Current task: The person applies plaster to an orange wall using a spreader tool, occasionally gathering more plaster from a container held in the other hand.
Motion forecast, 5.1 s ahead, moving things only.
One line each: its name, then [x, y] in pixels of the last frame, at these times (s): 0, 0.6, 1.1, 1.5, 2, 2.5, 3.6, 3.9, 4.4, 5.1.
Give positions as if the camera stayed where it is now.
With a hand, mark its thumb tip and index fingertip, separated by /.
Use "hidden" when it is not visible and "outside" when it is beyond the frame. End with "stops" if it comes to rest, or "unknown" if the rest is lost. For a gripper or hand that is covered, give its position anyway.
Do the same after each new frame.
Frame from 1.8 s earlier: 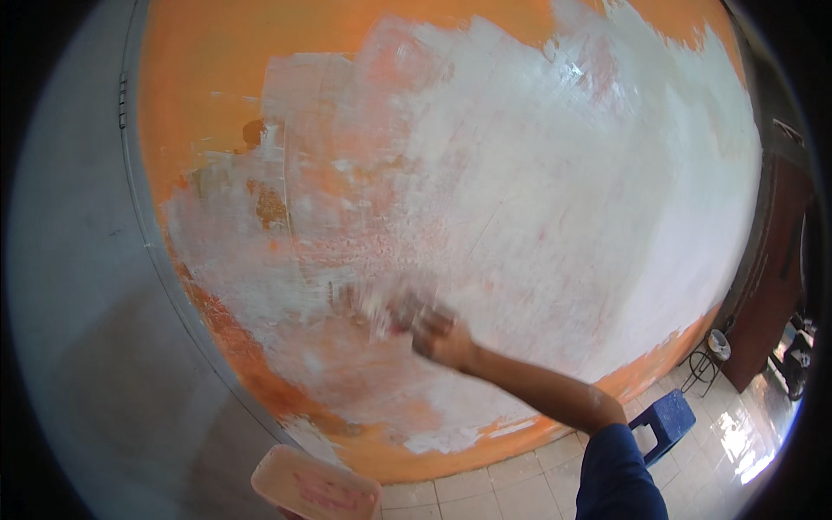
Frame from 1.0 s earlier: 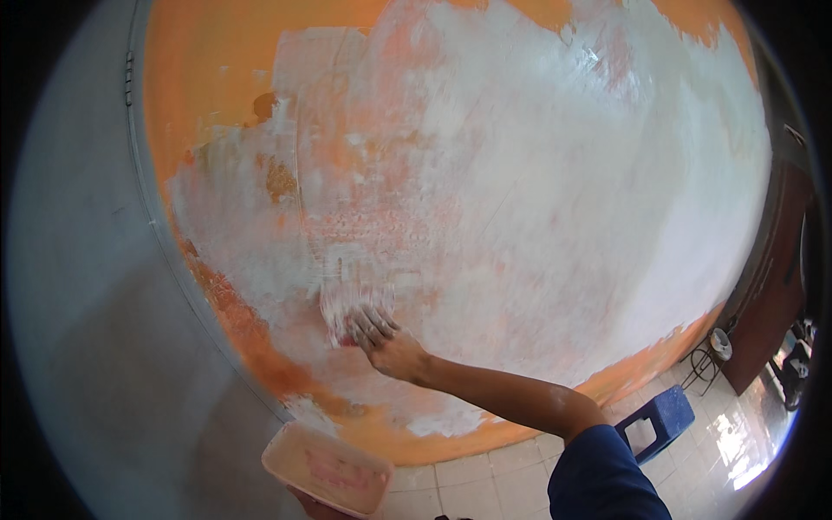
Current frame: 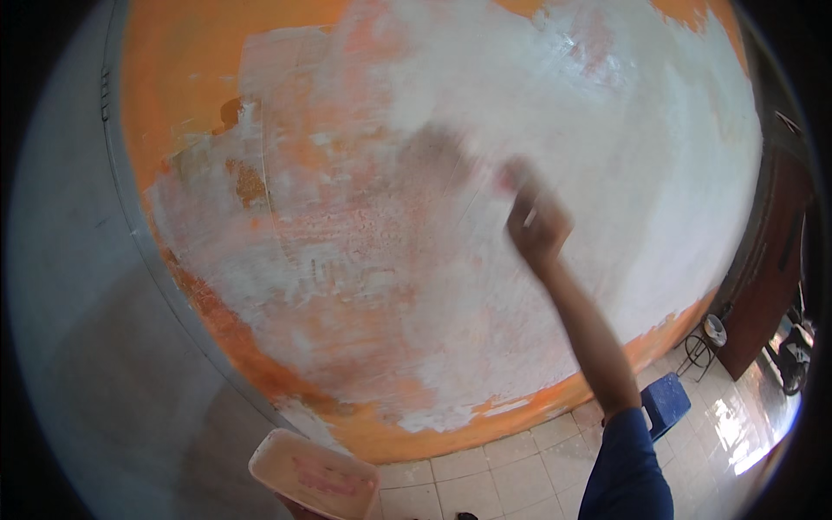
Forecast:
red plaster spreader: [501, 172] [423, 332] [454, 277] [490, 226] [384, 163] outside [355, 327] outside [376, 212] [341, 294]
right hand: [525, 198]/[510, 176] [456, 338]/[445, 320] [479, 308]/[470, 290] [512, 253]/[513, 261] [408, 213]/[386, 182] [516, 37]/[507, 15] [378, 327]/[356, 308] [516, 28]/[505, 6] [416, 221]/[401, 198] [378, 294]/[357, 271]

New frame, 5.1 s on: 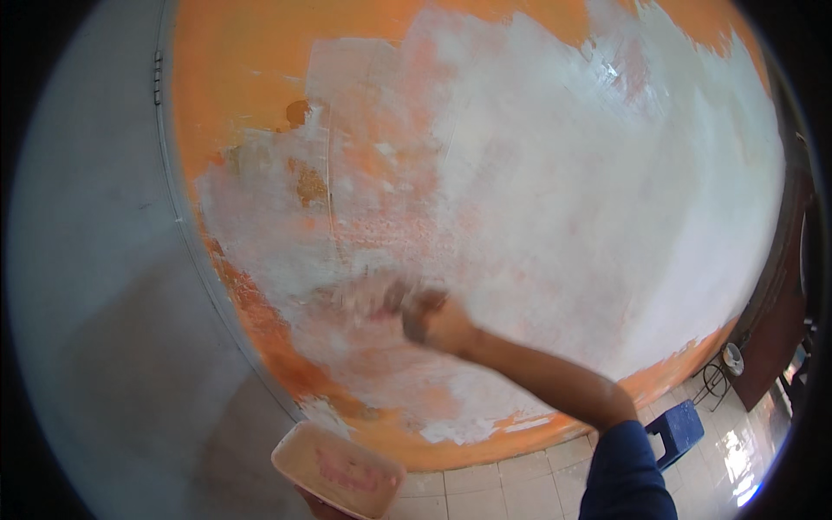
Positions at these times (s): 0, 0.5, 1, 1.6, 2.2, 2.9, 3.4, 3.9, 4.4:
red plaster spreader: [377, 296] [414, 306] [504, 155] [479, 451] [586, 171] [531, 75] [524, 166] [426, 296] [437, 219]
pink plastic plaster container: [338, 471] [343, 476] [344, 473] [378, 476] [374, 473] [352, 470] [339, 473] [356, 473] [354, 475]
left hand: [297, 486]/[316, 453] [304, 489]/[325, 460] [306, 485]/[327, 456] [339, 486]/[358, 465] [336, 483]/[362, 460] [316, 484]/[339, 461] [306, 483]/[328, 460] [319, 488]/[340, 464] [317, 490]/[335, 466]
right hand: [413, 299]/[394, 275] [445, 330]/[432, 316] [511, 217]/[505, 199] [496, 454]/[492, 452] [591, 200]/[587, 182] [534, 126]/[527, 110] [539, 185]/[525, 160] [461, 306]/[437, 286] [457, 257]/[448, 239]

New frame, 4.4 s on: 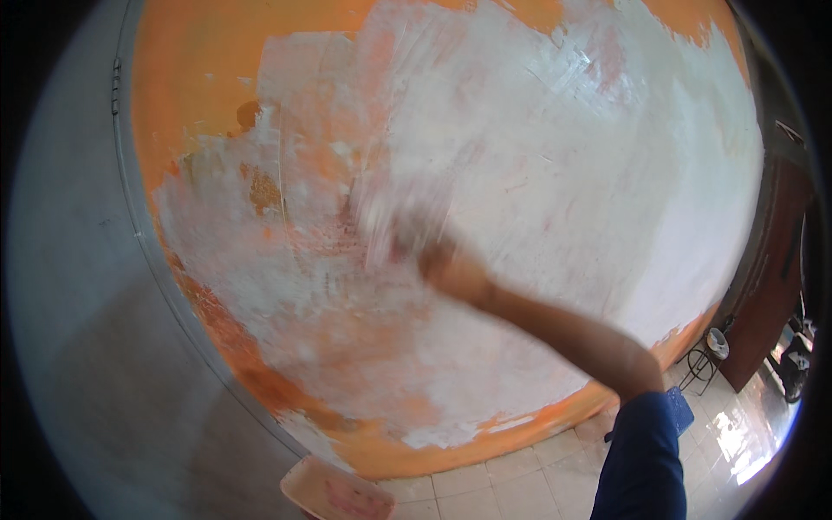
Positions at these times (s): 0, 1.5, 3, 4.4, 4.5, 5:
red plaster spreader: [406, 221] [457, 341] [493, 356] [497, 452] [497, 454] [462, 481]
pink plastic plaster container: [338, 493] [338, 499] [339, 504] [399, 494] [402, 495] hidden
left hand: [302, 510]/[318, 484] [304, 511]/[324, 485] outside/[327, 495] [354, 501]/[375, 477] [356, 499]/[378, 476] unknown
right hand: [429, 261]/[418, 242] [474, 371]/[459, 353] [518, 368]/[510, 349] [514, 447]/[507, 445] [512, 450]/[507, 447] [478, 487]/[478, 476]

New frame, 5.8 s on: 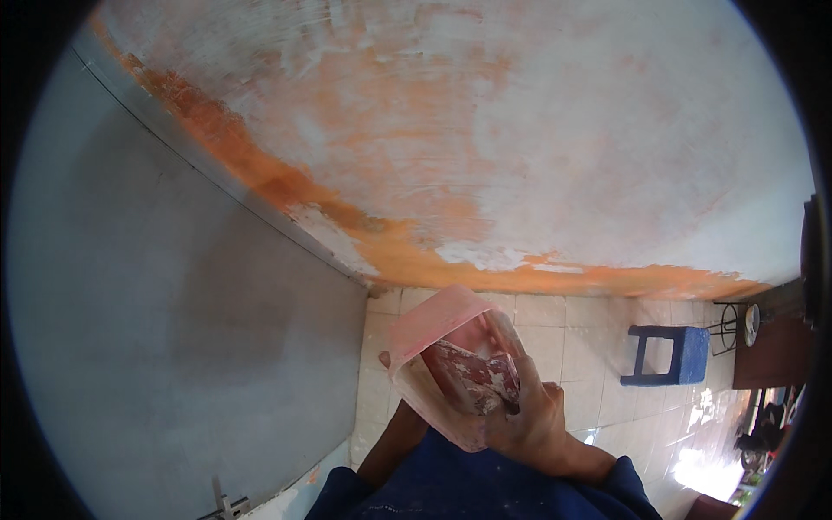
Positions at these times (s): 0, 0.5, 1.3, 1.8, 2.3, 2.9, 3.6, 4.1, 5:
red plaster spreader: [473, 377] [465, 384] [463, 385] [479, 382] [572, 345] [531, 321] [520, 225] [525, 188] [537, 230]
pink plastic plaster container: hidden hidden hidden [455, 366] [421, 367] [389, 368] [369, 356] [362, 333] hidden
right hand: [502, 399]/[508, 345] [473, 403]/[490, 374] [484, 397]/[473, 383] [493, 387]/[487, 368] [589, 348]/[571, 320] [540, 326]/[536, 312] [518, 223]/[522, 213] [528, 185]/[529, 175] [546, 227]/[550, 216]

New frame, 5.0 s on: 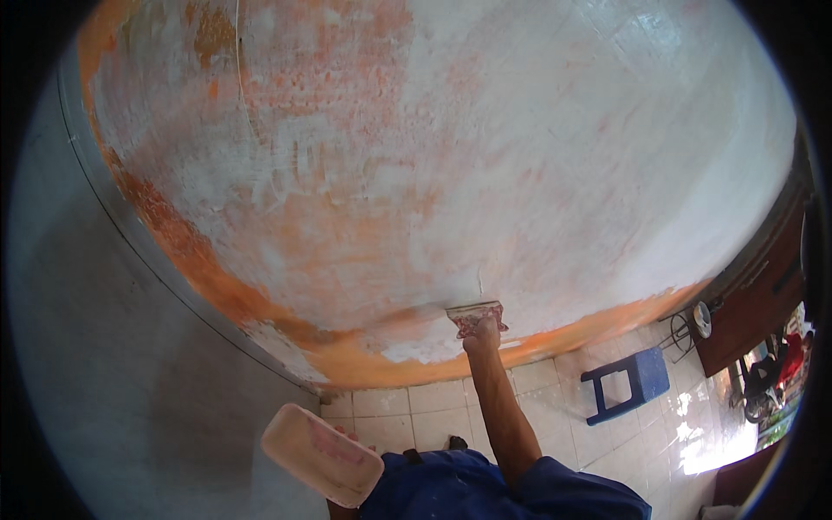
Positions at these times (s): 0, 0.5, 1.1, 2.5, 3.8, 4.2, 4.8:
red plaster spreader: [476, 318] [483, 252] [488, 294] [495, 337] [496, 260] [482, 327] [492, 311]
right hand: [483, 314]/[485, 304] [487, 259]/[479, 254] [490, 294]/[490, 282] [493, 342]/[494, 326] [492, 287]/[492, 263] [491, 340]/[484, 324] [498, 326]/[493, 313]

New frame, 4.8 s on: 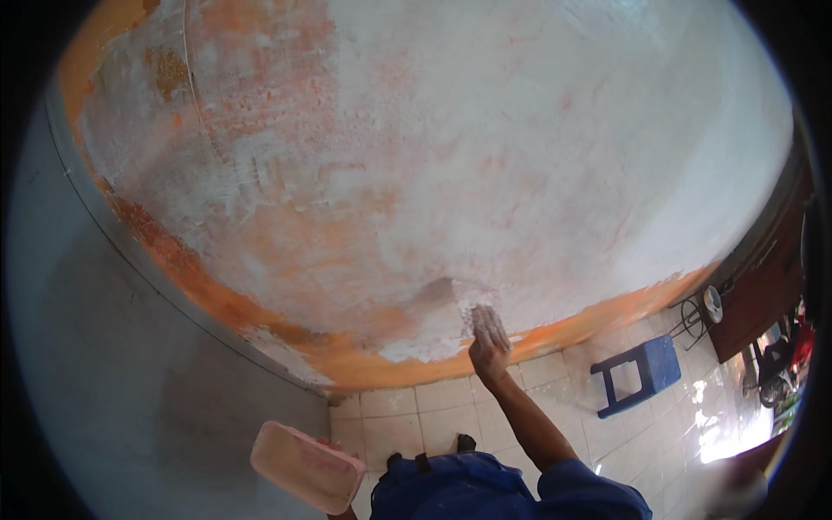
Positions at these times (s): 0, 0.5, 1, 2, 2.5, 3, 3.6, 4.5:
red plaster spreader: [476, 308] [453, 327] [501, 262] [476, 283] [450, 310] [496, 306] [489, 307] [517, 329]
pink plastic plaster container: [307, 467] [306, 465] [308, 463] [302, 477] [302, 472] [313, 473] [321, 462] [413, 401]
left hand: [295, 467]/[307, 443] [293, 470]/[301, 441] [295, 466]/[309, 440] [296, 481]/[302, 454] [290, 478]/[301, 450] [297, 477]/[308, 448] [307, 467]/[319, 437] [388, 403]/[409, 378]
right hand: [484, 324]/[477, 310] [463, 342]/[453, 327] [500, 288]/[493, 271] [490, 311]/[481, 296] [452, 331]/[445, 311] [498, 329]/[499, 316] [513, 319]/[510, 315] [544, 332]/[528, 320]

